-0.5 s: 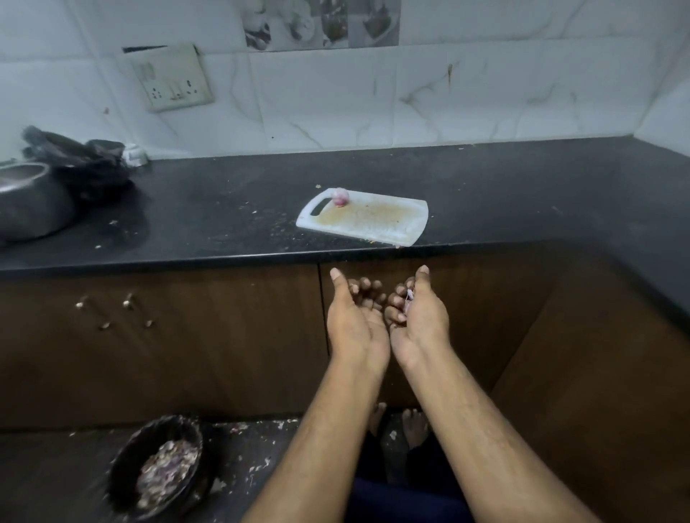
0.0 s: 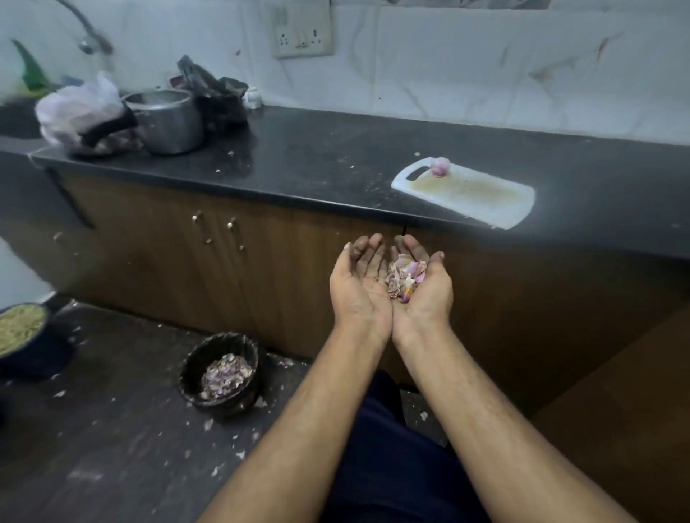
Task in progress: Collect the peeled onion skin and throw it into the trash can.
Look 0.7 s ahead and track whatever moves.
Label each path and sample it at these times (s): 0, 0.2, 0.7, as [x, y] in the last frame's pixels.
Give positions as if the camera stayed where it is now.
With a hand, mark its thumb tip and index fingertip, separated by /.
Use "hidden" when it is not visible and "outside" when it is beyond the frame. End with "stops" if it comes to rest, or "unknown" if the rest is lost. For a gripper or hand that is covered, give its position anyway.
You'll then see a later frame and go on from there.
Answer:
handful of onion skins: [405, 278] [359, 278] [248, 300]
left hand: [358, 243]/[373, 241] [307, 256]/[331, 248] [195, 309]/[222, 297]
right hand: [432, 254]/[403, 241] [383, 259]/[356, 249] [265, 275]/[244, 280]

